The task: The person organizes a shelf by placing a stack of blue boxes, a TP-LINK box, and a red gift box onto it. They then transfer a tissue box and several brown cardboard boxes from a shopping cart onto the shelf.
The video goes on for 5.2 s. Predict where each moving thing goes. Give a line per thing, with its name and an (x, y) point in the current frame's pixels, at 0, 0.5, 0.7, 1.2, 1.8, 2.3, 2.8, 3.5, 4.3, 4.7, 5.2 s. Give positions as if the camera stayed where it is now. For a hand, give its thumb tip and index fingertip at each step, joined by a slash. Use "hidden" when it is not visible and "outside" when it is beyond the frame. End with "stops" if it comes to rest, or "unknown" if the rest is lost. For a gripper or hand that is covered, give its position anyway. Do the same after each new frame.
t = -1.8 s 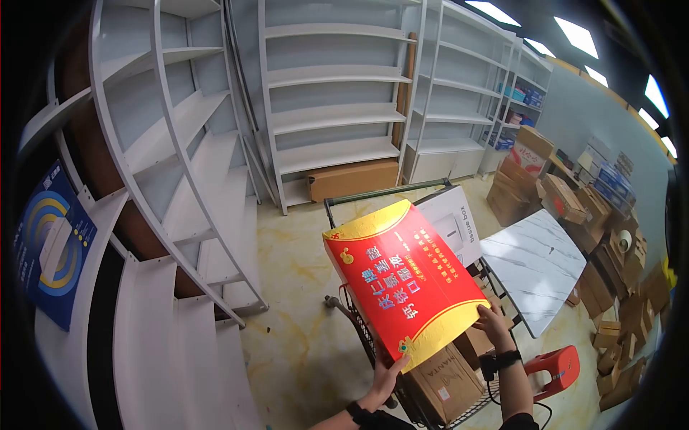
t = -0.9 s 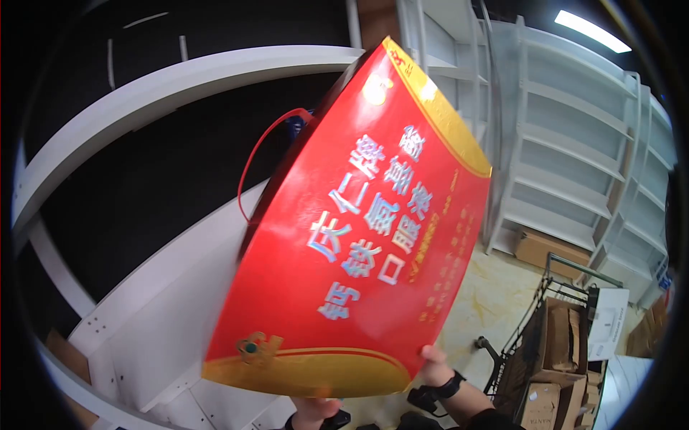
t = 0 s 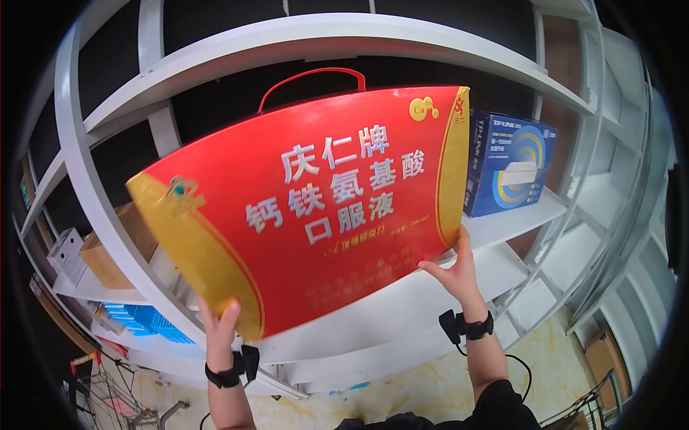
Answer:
red and gold gift box: (318, 210) (325, 193) (322, 189) (326, 185) (330, 181) (327, 179) (345, 183) stops
left hand: (234, 303)/(210, 274) (259, 256)/(230, 236) (261, 253)/(221, 233) (266, 258)/(225, 237) (271, 261)/(227, 234) (272, 262)/(232, 233) (315, 332)/(295, 316) outside outside outside outside
right hand: (421, 263)/(450, 222) (410, 247)/(435, 224) (421, 242)/(434, 220) (423, 243)/(435, 222) (421, 243)/(435, 222) (420, 244)/(434, 225) (467, 347)/(483, 325) unknown

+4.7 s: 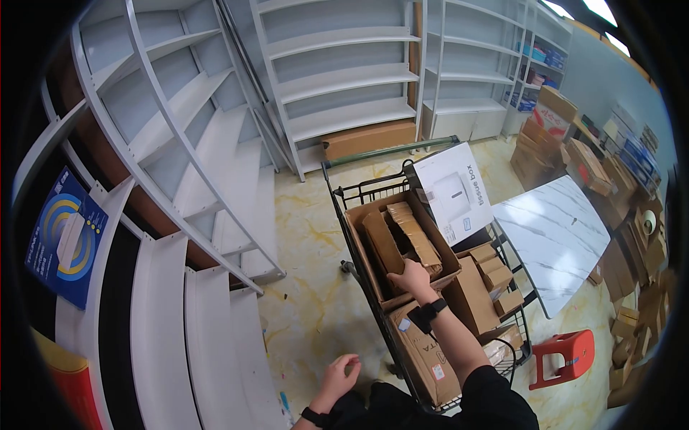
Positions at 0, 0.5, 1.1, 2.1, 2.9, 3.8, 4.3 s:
torn brown cardboard box: (402, 242) (399, 242) (397, 230) (394, 242) (388, 231) (396, 248) (396, 247)
left hand: (358, 365)/(357, 357) (344, 367)/(341, 361) (340, 360)/(339, 353) (341, 366)/(340, 358) (326, 371)/(325, 365) (331, 367)/(330, 361) (345, 371)/(344, 365)
right hand: (395, 275)/(407, 265) (400, 262)/(408, 263) (414, 234)/(423, 239) (440, 206)/(456, 209) (412, 217)/(413, 219) (427, 266)/(435, 274) (424, 283)/(419, 282)

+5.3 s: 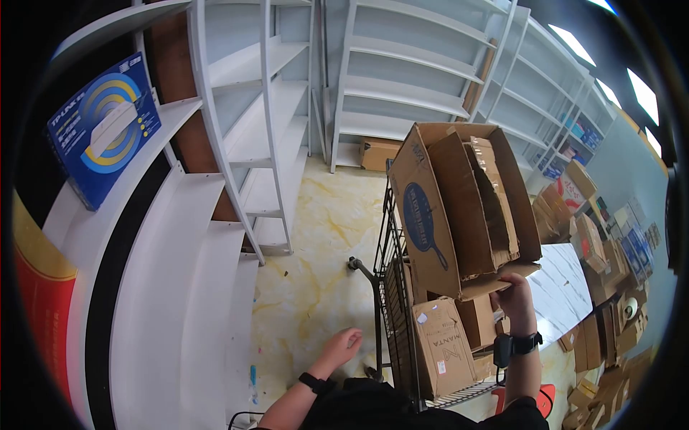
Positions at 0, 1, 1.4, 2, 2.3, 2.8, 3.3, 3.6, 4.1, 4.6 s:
torn brown cardboard box: (476, 204) (200, 346) (154, 360) (136, 311) (144, 258) (159, 210) (169, 187) stops
open cardboard box with blue pan logo: (461, 213) (185, 343) (162, 362) (155, 316) (161, 268) (175, 226) (183, 210) (181, 202) stops
left hand: (361, 340)/(360, 333) (171, 405)/(172, 393) (173, 429)/(170, 418) (148, 381)/(148, 370) (148, 340)/(151, 330) (188, 337)/(174, 324) (202, 366)/(186, 353) (209, 369)/(195, 353) (268, 348)/(264, 329) (390, 325)/(396, 310)
right hand: (506, 274)/(500, 273) (230, 324)/(234, 331) (147, 307)/(156, 309) (137, 363)/(125, 348) (128, 335)/(120, 304) (144, 262)/(130, 251) (150, 232)/(143, 222) (168, 264)/(147, 244) (382, 326)/(391, 303) (493, 352)/(509, 338)

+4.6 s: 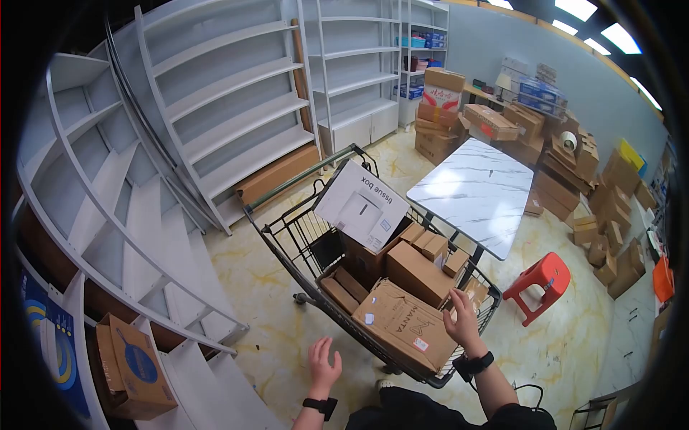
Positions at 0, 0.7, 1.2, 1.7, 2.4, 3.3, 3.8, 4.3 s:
white tissue box package: (362, 206) (362, 206) (362, 207) (346, 202) (292, 422) outside hidden outside
left hand: (335, 353)/(329, 340) (317, 260)/(302, 237) (331, 210)/(321, 194) (314, 222)/(292, 199) outside unknown
right hand: (446, 312)/(451, 291) (440, 299)/(439, 294) (434, 305)/(435, 302) (432, 309)/(432, 306) (357, 380)/(315, 347) outside outside outside

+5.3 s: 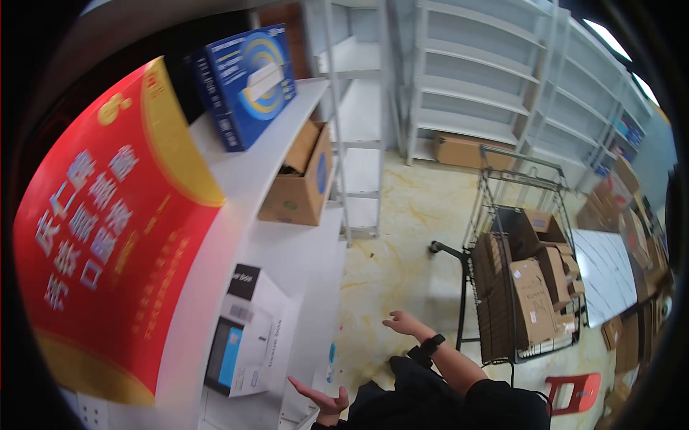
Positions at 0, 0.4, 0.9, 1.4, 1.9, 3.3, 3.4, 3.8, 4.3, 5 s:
wire shopping cart with green handle: (522, 263) (522, 263) (522, 263) (531, 253) (534, 252) (537, 263) (537, 264) (535, 262) (536, 263) (537, 254)
left hand: (340, 387)/(291, 380) (434, 325)/(432, 301) (504, 285)/(509, 268) (510, 261)/(507, 244) (508, 257)/(508, 240) (502, 353)/(504, 338) (501, 354)/(502, 339) (501, 352)/(501, 338) (500, 354)/(504, 338) (517, 277)/(507, 264)
right hand: (382, 323)/(390, 314) (539, 297)/(546, 293) (545, 355)/(546, 361) (541, 358)/(542, 360) (534, 357)/(538, 359) (531, 345)/(535, 347) (530, 345)/(534, 347) (527, 342)/(533, 343) (529, 340)/(533, 340) (524, 332)/(519, 331)

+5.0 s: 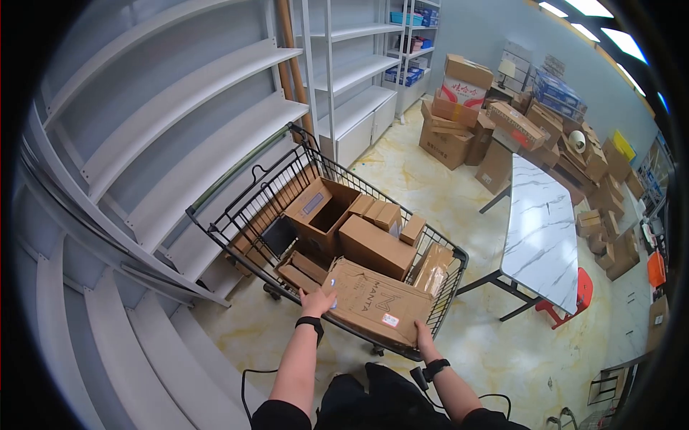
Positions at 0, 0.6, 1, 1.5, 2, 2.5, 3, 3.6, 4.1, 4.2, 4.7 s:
brown MANTA cardboard box: (377, 304) (386, 289) (327, 265) hidden hidden hidden hidden hidden hidden hidden hidden
left hand: (336, 293)/(317, 289) (348, 292)/(324, 289) (284, 328)/(249, 321) unknown
right hand: (416, 320)/(413, 321) (432, 316)/(421, 316) (427, 283)/(412, 270) (207, 314)/(181, 277) (50, 339)/(45, 334) unknown

